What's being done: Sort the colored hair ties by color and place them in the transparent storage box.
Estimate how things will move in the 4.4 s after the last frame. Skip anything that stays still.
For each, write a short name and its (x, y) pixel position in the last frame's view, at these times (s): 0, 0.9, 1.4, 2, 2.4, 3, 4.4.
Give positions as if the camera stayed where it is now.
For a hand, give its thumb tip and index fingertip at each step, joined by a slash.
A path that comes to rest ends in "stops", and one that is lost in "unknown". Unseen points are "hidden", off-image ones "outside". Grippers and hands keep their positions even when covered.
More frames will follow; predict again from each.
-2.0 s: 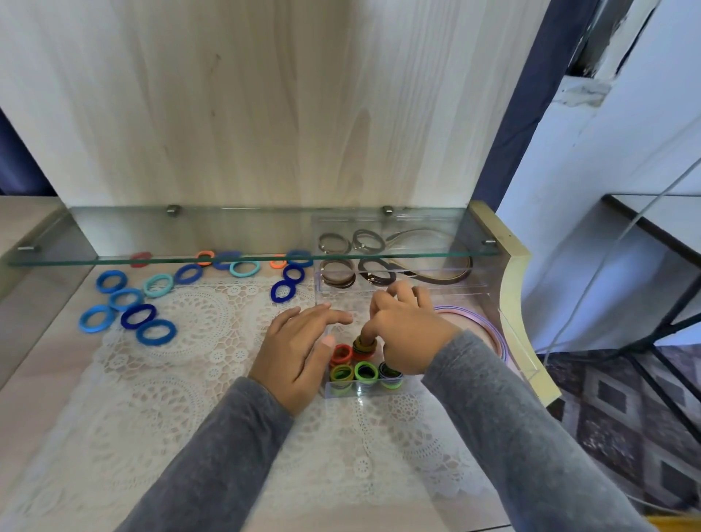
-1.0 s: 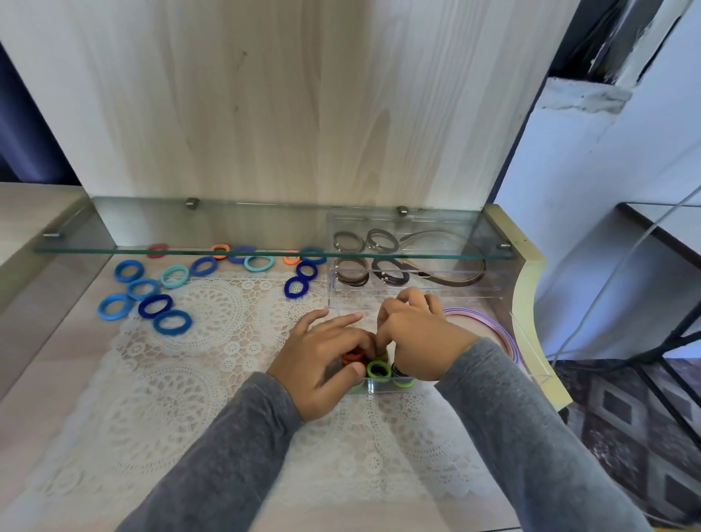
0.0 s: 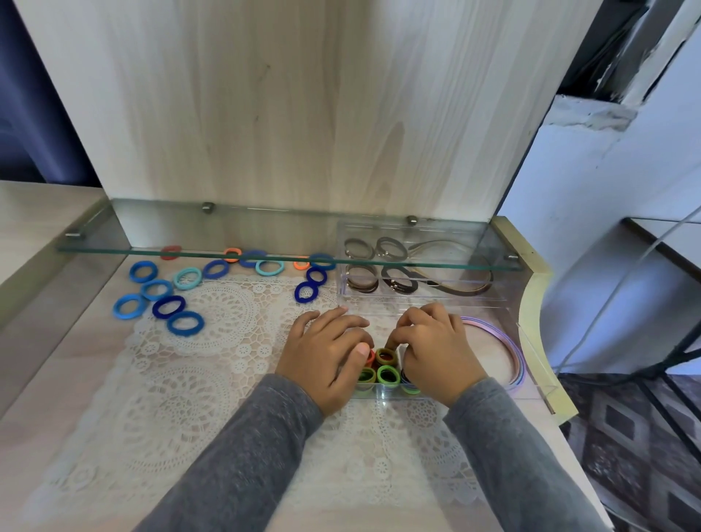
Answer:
orange hair tie: (232, 255) (232, 255) (232, 255) (232, 255) (229, 260) (237, 302) (238, 338)
orange hair tie: (301, 264) (301, 264) (301, 264) (301, 264) (277, 280) (268, 292) (246, 323)
dark green hair tie: hidden hidden hidden hidden hidden (238, 299) (237, 316)
periwinkle blue hair tie: (216, 269) (216, 269) (216, 269) hidden hidden (227, 288) (226, 294)
left hand: (359, 340)/(369, 347) (245, 328)/(236, 298) (223, 310)/(210, 278) (226, 271)/(223, 249) (229, 268)/(228, 259) (232, 307)/(232, 308) (209, 330)/(224, 316)
right hand: (406, 341)/(380, 339) (284, 325)/(273, 298) (256, 310)/(277, 280) (264, 292)/(297, 254) (263, 294)/(276, 273) (270, 301)/(273, 294) (246, 324)/(248, 318)

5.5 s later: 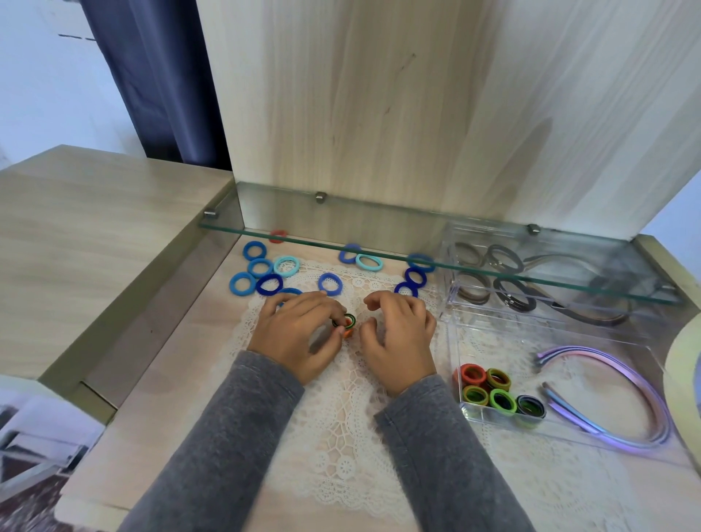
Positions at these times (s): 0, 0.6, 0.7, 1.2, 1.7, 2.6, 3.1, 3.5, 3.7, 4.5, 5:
red hair tie: (278, 236) (278, 236) (278, 236) (278, 236) (292, 249) (325, 279) (343, 318) stops
left hand: (340, 328)/(343, 326) (326, 312)/(328, 297) (310, 296)/(306, 277) (291, 249)/(276, 231) (289, 244)/(287, 250) (324, 285)/(323, 278) (341, 325)/(343, 317) (345, 330)/(340, 317) (346, 333)/(339, 307) (315, 313)/(302, 276) (316, 314)/(303, 276)
right hand: (368, 318)/(364, 303) (378, 312)/(381, 288) (373, 310)/(389, 278) (371, 310)/(387, 277) (369, 310)/(385, 278) (367, 309)/(386, 279) (369, 312)/(387, 284) (370, 313)/(386, 287) (371, 313)/(386, 286) (355, 340)/(340, 321) (352, 340)/(343, 322)

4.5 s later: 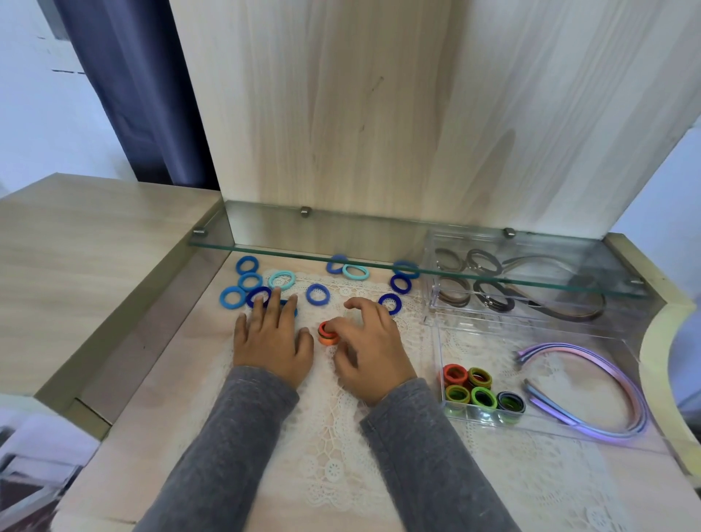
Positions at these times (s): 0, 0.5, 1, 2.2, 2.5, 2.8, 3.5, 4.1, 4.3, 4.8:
orange hair tie: (328, 340) (329, 338) (330, 342) (418, 354) (486, 357) (504, 369) (504, 384) stops
orange hair tie: (328, 337) (329, 335) (331, 339) (418, 349) (485, 352) (502, 363) (501, 379) (500, 385) stops
dark green hair tie: (328, 333) (330, 332) (332, 335) (421, 344) (488, 349) (505, 359) (504, 377) (502, 384) (502, 384) hidden
red hair tie: (328, 330) (330, 328) (334, 333) (423, 339) (489, 343) (504, 353) (500, 372) (497, 379) (497, 378) (503, 383)
left hand: (303, 323)/(290, 288) (304, 324)/(291, 288) (303, 338)/(315, 306) (386, 349)/(420, 320) (456, 349)/(490, 321) (472, 351)/(502, 337) (470, 355)/(488, 344) (468, 357)/(489, 351) (470, 358)/(490, 357) (497, 394)/(507, 381)
right hand: (342, 347)/(327, 330) (339, 347)/(330, 331) (333, 342)/(329, 333) (409, 347)/(415, 336) (478, 357)/(478, 341) (496, 366)/(493, 354) (518, 371)/(489, 362) (520, 380)/(485, 373) (518, 378)/(487, 374) (523, 378)/(490, 378)

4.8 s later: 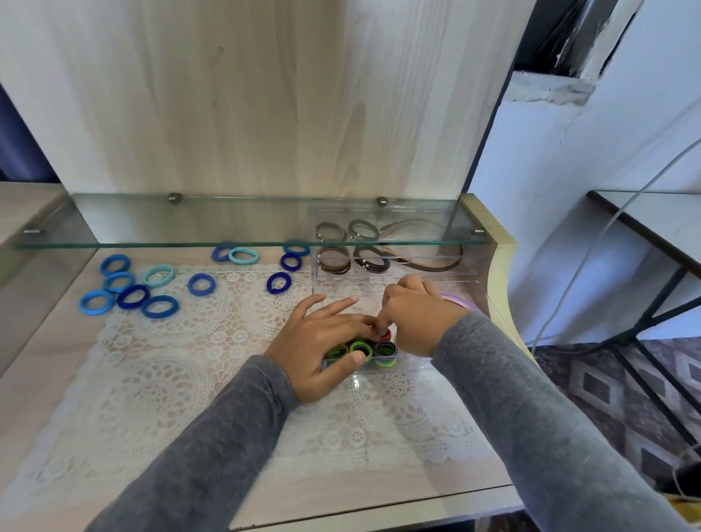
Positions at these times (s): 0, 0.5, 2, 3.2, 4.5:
left hand: (365, 342)/(379, 331) (345, 318)/(361, 312) (327, 308)/(336, 325) (305, 303)/(314, 297) (156, 327)/(157, 324)
right hand: (395, 326)/(370, 332) (406, 309)/(378, 312) (399, 315)/(374, 319) (387, 311)/(353, 309) (254, 296)/(266, 288)

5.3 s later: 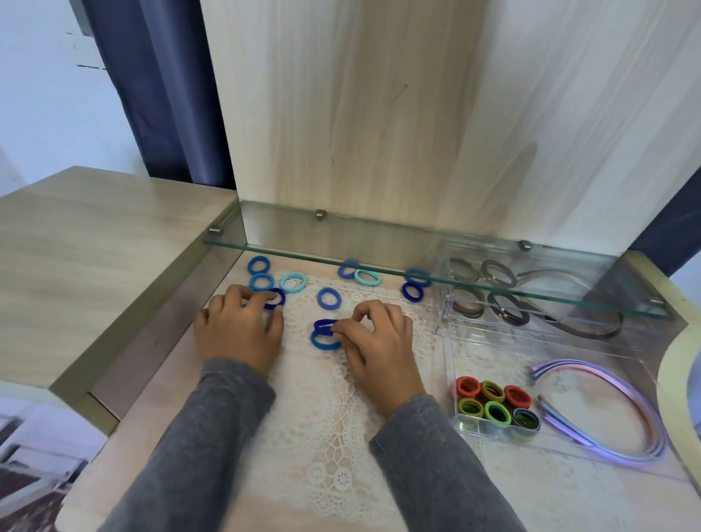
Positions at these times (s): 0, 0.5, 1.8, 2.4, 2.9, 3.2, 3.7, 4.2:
blue hair tie: (325, 340) (325, 340) (325, 340) (327, 342) (339, 364) (341, 369) (422, 353) (472, 361)
navy hair tie: (326, 327) (325, 333) (327, 333) (329, 337) (341, 359) (342, 364) (423, 347) (473, 356)
navy hair tie: (273, 297) (274, 301) (327, 328) (330, 332) (342, 354) (343, 359) (425, 341) (475, 351)
left hand: (273, 312)/(263, 302) (276, 307)/(269, 299) (288, 331)/(313, 306) (290, 328)/(307, 303) (293, 346)/(317, 328) (297, 370)/(336, 344) (378, 346)/(416, 318) (437, 359)/(466, 332)
right hand: (342, 332)/(340, 329) (341, 334)/(337, 326) (364, 326)/(354, 305) (345, 353)/(330, 335) (346, 365)/(335, 346) (345, 370)/(336, 352) (431, 351)/(417, 334) (482, 362)/(466, 344)

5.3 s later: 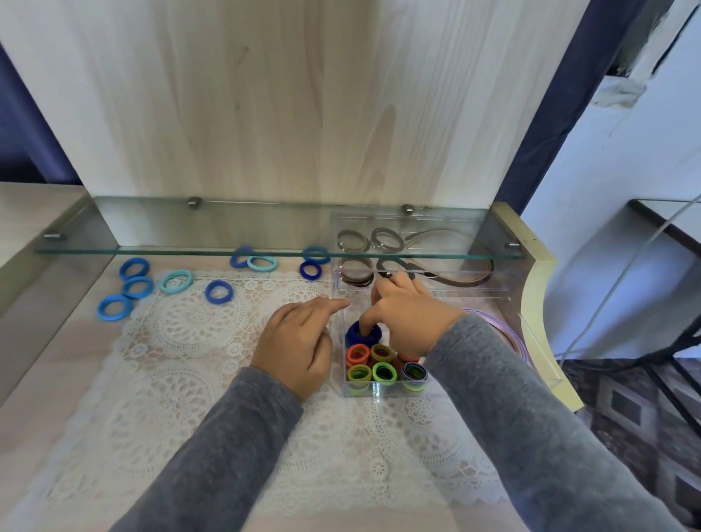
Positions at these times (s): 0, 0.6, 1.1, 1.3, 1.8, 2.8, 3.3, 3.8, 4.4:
periwinkle blue hair tie: (219, 292) (219, 292) (219, 292) (219, 292) (219, 292) (219, 292) (219, 292) (217, 292) (239, 301)
sky blue hair tie: (115, 307) (115, 307) (115, 307) (115, 307) (115, 307) (115, 307) (115, 307) (112, 308) (128, 316)
left hand: (320, 331)/(343, 302) (322, 331)/(344, 305) (333, 332)/(351, 309) (342, 332)/(356, 312) (353, 317)/(365, 311) (329, 317)/(344, 297) (188, 322)/(178, 299) (125, 330)/(109, 313) (132, 320)/(128, 319)
right hand: (387, 324)/(353, 326) (378, 323)/(344, 329) (433, 327)/(406, 333) (435, 329)/(418, 339) (423, 334)/(412, 340) (435, 328)/(410, 327) (262, 308)/(257, 288) (233, 316)/(220, 279) (232, 308)/(239, 300)

